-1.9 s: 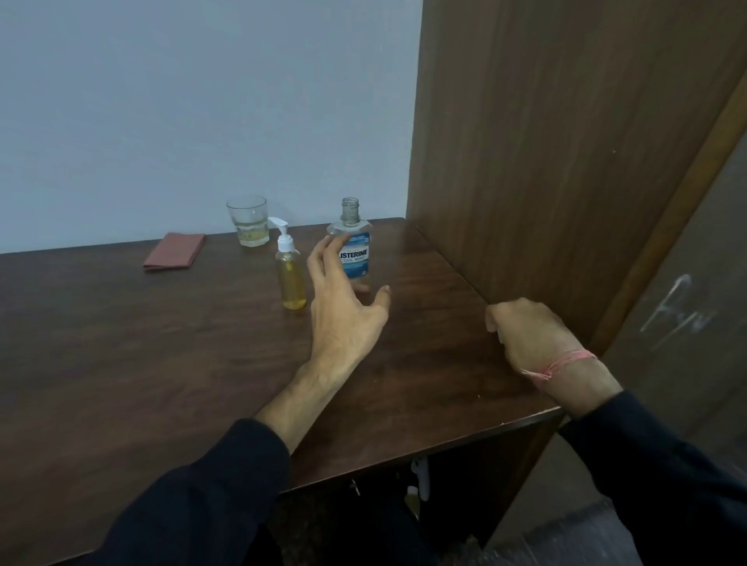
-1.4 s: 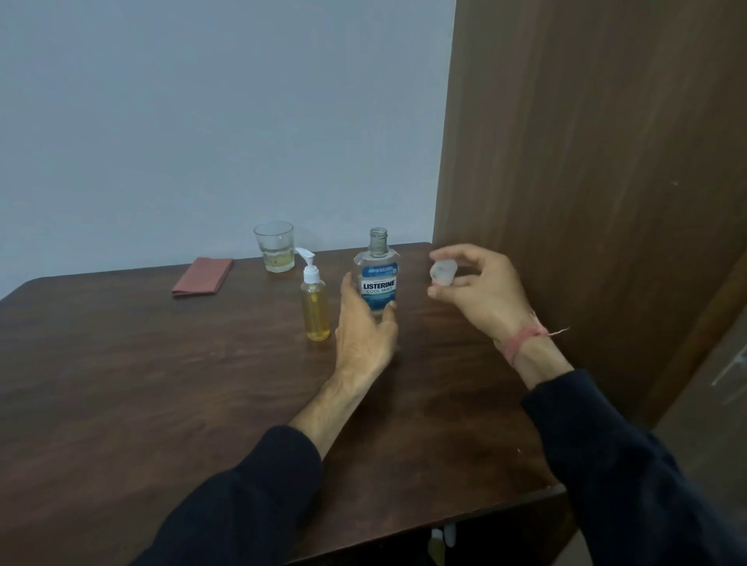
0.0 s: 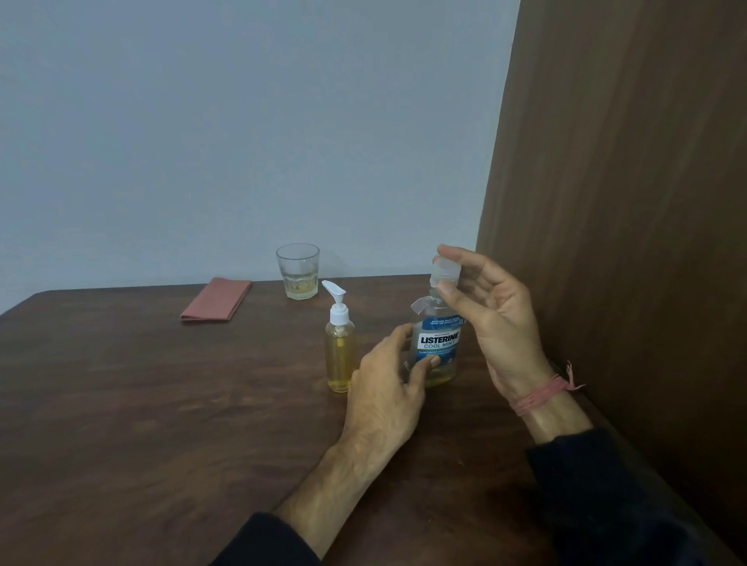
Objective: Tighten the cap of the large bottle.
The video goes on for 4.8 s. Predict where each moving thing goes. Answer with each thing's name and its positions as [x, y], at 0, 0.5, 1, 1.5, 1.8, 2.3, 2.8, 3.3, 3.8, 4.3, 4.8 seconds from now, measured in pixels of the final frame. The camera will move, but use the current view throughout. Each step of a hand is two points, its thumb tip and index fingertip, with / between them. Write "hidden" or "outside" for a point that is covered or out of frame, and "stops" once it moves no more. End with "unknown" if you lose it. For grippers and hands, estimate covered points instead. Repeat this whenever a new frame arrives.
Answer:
left hand: [431, 352]/[417, 318] [432, 352]/[417, 319] [432, 354]/[419, 321] [432, 353]/[418, 322] [434, 352]/[417, 326] [432, 353]/[415, 323] [431, 353]/[414, 321] [431, 352]/[413, 318] [426, 359]/[407, 312] [388, 399]/[382, 362] [265, 305]/[256, 308]
right hand: [442, 288]/[445, 255] [455, 279]/[451, 264] [453, 279]/[441, 260] [449, 280]/[441, 260] [439, 282]/[450, 270] [440, 275]/[448, 265] [443, 284]/[449, 266] [436, 282]/[454, 269] [431, 281]/[454, 264] [388, 312]/[404, 276] [339, 359]/[351, 295]

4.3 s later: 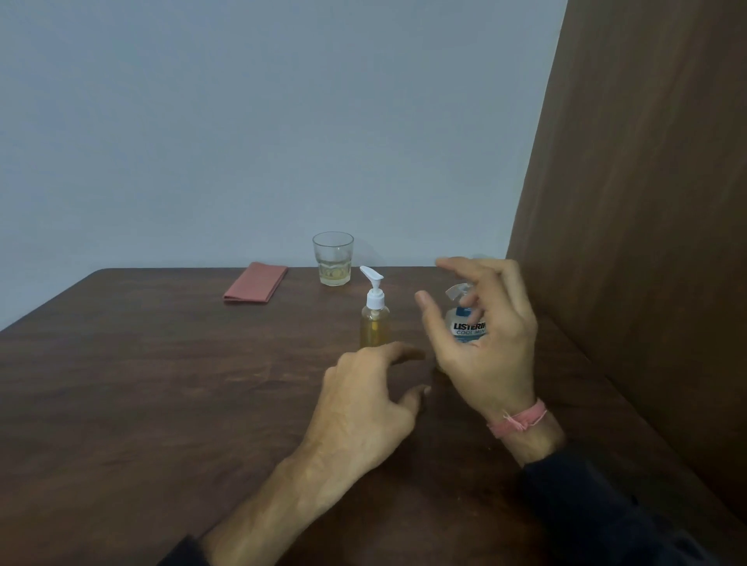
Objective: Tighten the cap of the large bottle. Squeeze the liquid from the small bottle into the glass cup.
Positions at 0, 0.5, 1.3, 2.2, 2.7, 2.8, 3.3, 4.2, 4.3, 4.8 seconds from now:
small bottle with white pump head: [375, 326] [375, 326] [375, 323] [399, 337] [396, 343] [395, 344] [399, 335] stops
clear glass cup: [334, 258] [334, 258] [337, 253] [322, 337] [331, 343] [332, 344] [333, 344] [339, 347] [340, 347] [332, 343]
left hand: [421, 382]/[415, 347] [305, 288]/[297, 290] [356, 260]/[321, 242] [345, 374]/[323, 316] [351, 377]/[331, 315] [352, 378]/[332, 316] [352, 379]/[334, 314] [356, 386]/[341, 313] [356, 387]/[340, 313] [354, 378]/[332, 315]
right hand: [425, 297]/[443, 263] [375, 341]/[389, 280] [352, 365]/[382, 272] [377, 360]/[390, 280] [379, 335]/[373, 295] [378, 335]/[371, 297] [376, 327]/[371, 305] [380, 324]/[379, 303] [378, 325]/[377, 302] [376, 329]/[372, 305]

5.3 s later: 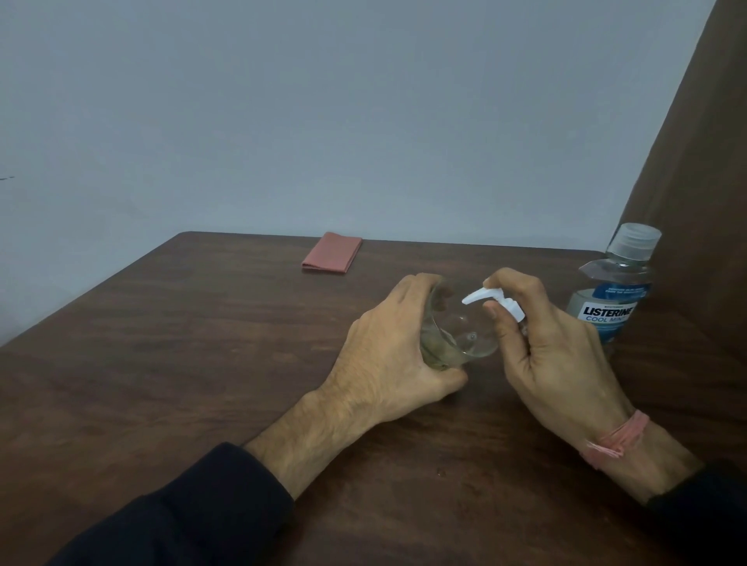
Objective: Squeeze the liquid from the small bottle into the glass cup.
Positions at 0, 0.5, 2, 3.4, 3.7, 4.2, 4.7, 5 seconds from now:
small bottle with white pump head: [521, 319] [528, 315] [514, 319] [512, 309] [512, 308] [515, 307] [511, 304] [507, 297]
clear glass cup: [455, 328] [463, 329] [435, 314] [433, 234] stops
left hand: [466, 367]/[448, 284] [470, 372]/[453, 284] [477, 354]/[427, 253] [425, 217]/[420, 221] [427, 215]/[422, 219] [430, 266]/[444, 243] [505, 341]/[497, 322] [520, 328]/[492, 307]
right hand: [492, 308]/[490, 279] [505, 299]/[503, 275] [481, 325]/[526, 246] [479, 327]/[522, 241] [479, 328]/[521, 242] [481, 327]/[522, 240] [513, 311]/[516, 237] [544, 243]/[531, 236]

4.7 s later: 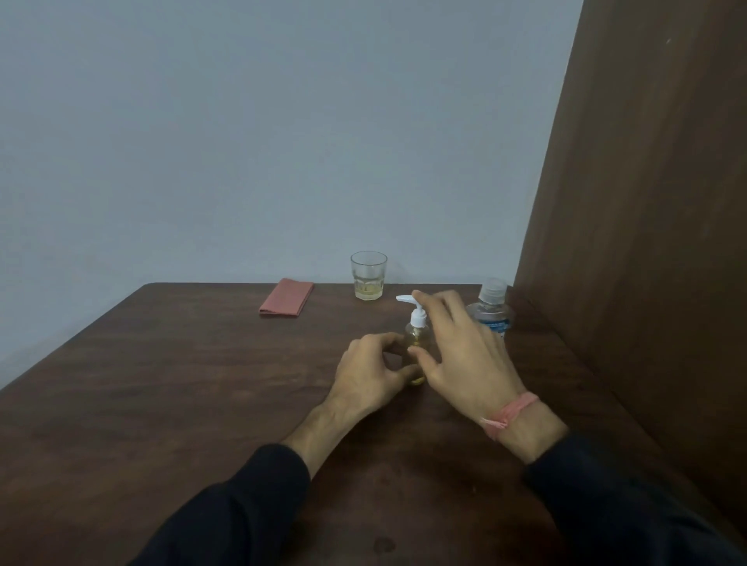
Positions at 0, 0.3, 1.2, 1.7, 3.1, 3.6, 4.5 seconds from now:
Listerine mouthwash bottle: [490, 320] [490, 320] [490, 320] [490, 320] [494, 269] stops
translucent white bottle cap: [494, 291] [494, 291] [494, 291] [494, 291] [500, 235] stops
small bottle with white pump head: [417, 340] [416, 333] [426, 270] stops
folded pink rag: [286, 298] [286, 298] [286, 298] [286, 298] [286, 298] [286, 298] [326, 313]
left hand: [417, 367]/[413, 352] [430, 356]/[412, 340] [432, 294]/[417, 284] [435, 299]/[413, 292] [480, 296]/[473, 283] [480, 303]/[470, 282] [329, 331]/[313, 328]
right hand: [413, 346]/[412, 292] [432, 295]/[425, 289] [458, 271]/[435, 236] [459, 308]/[453, 285] [494, 295]/[500, 276] [497, 298]/[511, 274] [437, 361]/[427, 350]

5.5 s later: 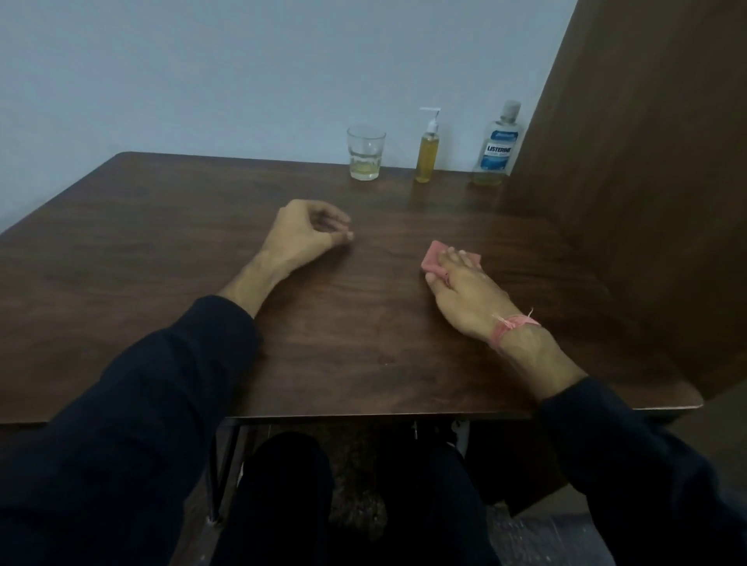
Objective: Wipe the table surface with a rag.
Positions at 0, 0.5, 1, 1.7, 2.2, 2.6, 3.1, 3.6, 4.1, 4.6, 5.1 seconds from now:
folded pink rag: [448, 261] [351, 317] [426, 314] [459, 261] [442, 267] [373, 244] [437, 269] [333, 306] [447, 248] [372, 263] [361, 239]
left hand: [356, 235]/[349, 227] [353, 226]/[346, 221] [363, 242]/[357, 236] [364, 243]/[358, 235] [363, 238]/[357, 227] [351, 215]/[347, 208] [357, 215]/[349, 210] [348, 200]/[341, 205] [358, 215]/[350, 216] [358, 235]/[347, 238] [342, 208]/[328, 202]
right hand: [431, 275]/[443, 250] [354, 367]/[349, 312] [401, 342]/[414, 295] [424, 269]/[439, 243] [426, 287]/[430, 256] [344, 263]/[350, 233] [417, 277]/[420, 251] [328, 349]/[316, 299] [421, 258]/[429, 236] [372, 231]/[384, 208] [366, 196]/[368, 189]

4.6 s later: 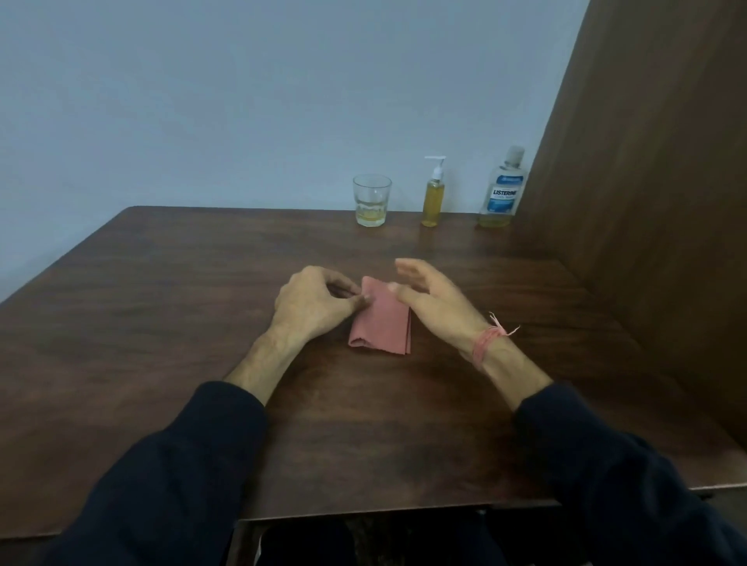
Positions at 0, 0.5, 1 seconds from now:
folded pink rag: [383, 317] [370, 291] [308, 226]
left hand: [368, 291]/[357, 293] [350, 263]/[336, 257] [300, 208]/[295, 203]
right hand: [383, 288]/[394, 262] [374, 249]/[376, 243] [357, 245]/[356, 246]

